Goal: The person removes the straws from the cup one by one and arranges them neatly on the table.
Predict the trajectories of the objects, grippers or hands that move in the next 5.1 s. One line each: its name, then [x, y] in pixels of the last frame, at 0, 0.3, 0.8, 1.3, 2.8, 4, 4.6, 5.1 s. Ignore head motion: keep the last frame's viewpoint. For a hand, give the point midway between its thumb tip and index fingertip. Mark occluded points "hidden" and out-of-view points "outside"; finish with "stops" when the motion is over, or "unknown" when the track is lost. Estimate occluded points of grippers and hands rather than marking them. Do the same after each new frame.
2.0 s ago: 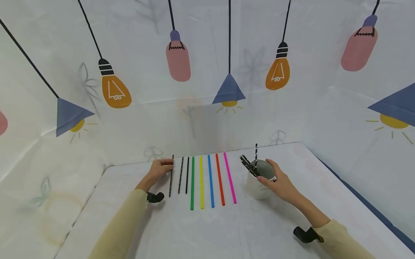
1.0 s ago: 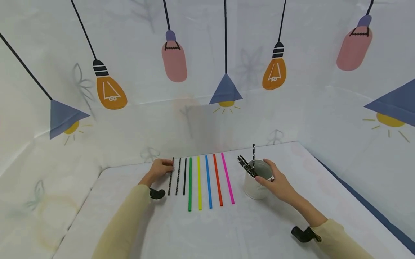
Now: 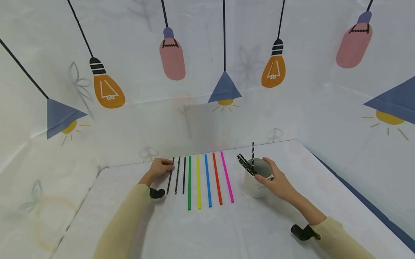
black and white striped straw: hidden hidden hidden hidden [242, 164] [188, 167] [165, 173] [161, 173]
left hand: [172, 166] [171, 164] [195, 159] [227, 164] [234, 158] [188, 145] [167, 153] [163, 158]

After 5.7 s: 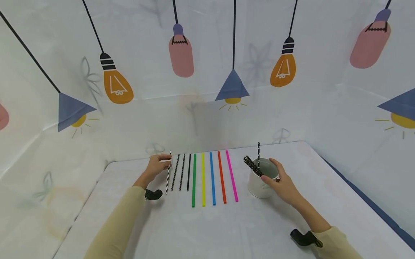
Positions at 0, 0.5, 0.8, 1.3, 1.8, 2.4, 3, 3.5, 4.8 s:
left hand: [169, 161] [171, 163] [172, 163] [172, 163] [172, 163] [171, 162] [179, 157] [216, 162] [254, 166]

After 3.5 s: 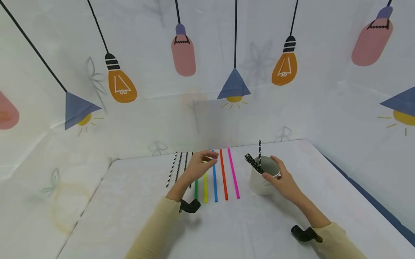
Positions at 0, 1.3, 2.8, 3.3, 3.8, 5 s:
black straw with white pattern: hidden [254, 164] [178, 165] [165, 170] [162, 172] [164, 174]
left hand: [218, 160] [255, 164] [187, 144] [170, 153] [165, 159] [166, 163]

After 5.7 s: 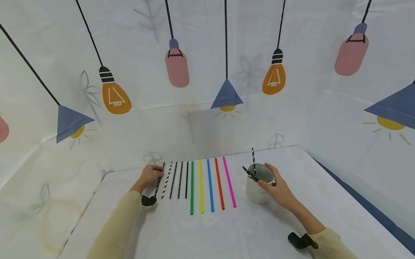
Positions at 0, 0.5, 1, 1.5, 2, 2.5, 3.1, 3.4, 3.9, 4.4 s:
black straw with white pattern: hidden hidden hidden hidden hidden hidden [250, 174] [250, 174] [249, 173] [221, 171]
left hand: [162, 173] [162, 174] [162, 174] [160, 169] [174, 158] [223, 162] [253, 174] [253, 175] [245, 172] [210, 157]

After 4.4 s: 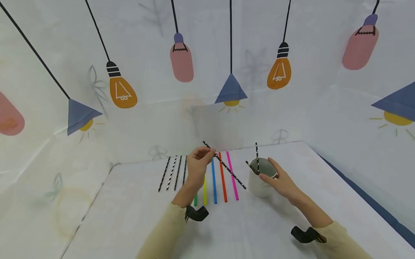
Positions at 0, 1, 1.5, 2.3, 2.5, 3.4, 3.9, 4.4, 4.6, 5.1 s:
black straw with white pattern: [224, 165] [180, 208] [184, 219] [184, 222] [183, 222] [183, 223] [185, 222] [186, 221] [186, 221] [187, 207]
left hand: [214, 152] [184, 190] [189, 204] [189, 207] [190, 207] [190, 208] [191, 208] [191, 207] [191, 207] [195, 195]

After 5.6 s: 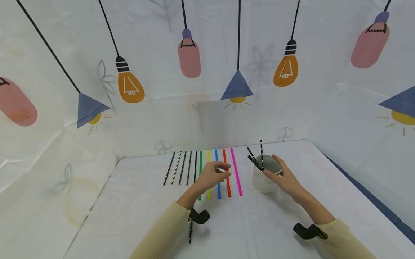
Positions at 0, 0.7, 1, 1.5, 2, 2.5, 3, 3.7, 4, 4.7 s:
black paper straw with small dots: hidden [256, 164] [256, 164] [253, 160] [230, 157] [199, 173] [185, 197] [182, 211] [182, 215] [182, 218]
left hand: [232, 172] [256, 163] [260, 165] [251, 155] [221, 141] [198, 155] [188, 177] [185, 193] [187, 196] [187, 200]

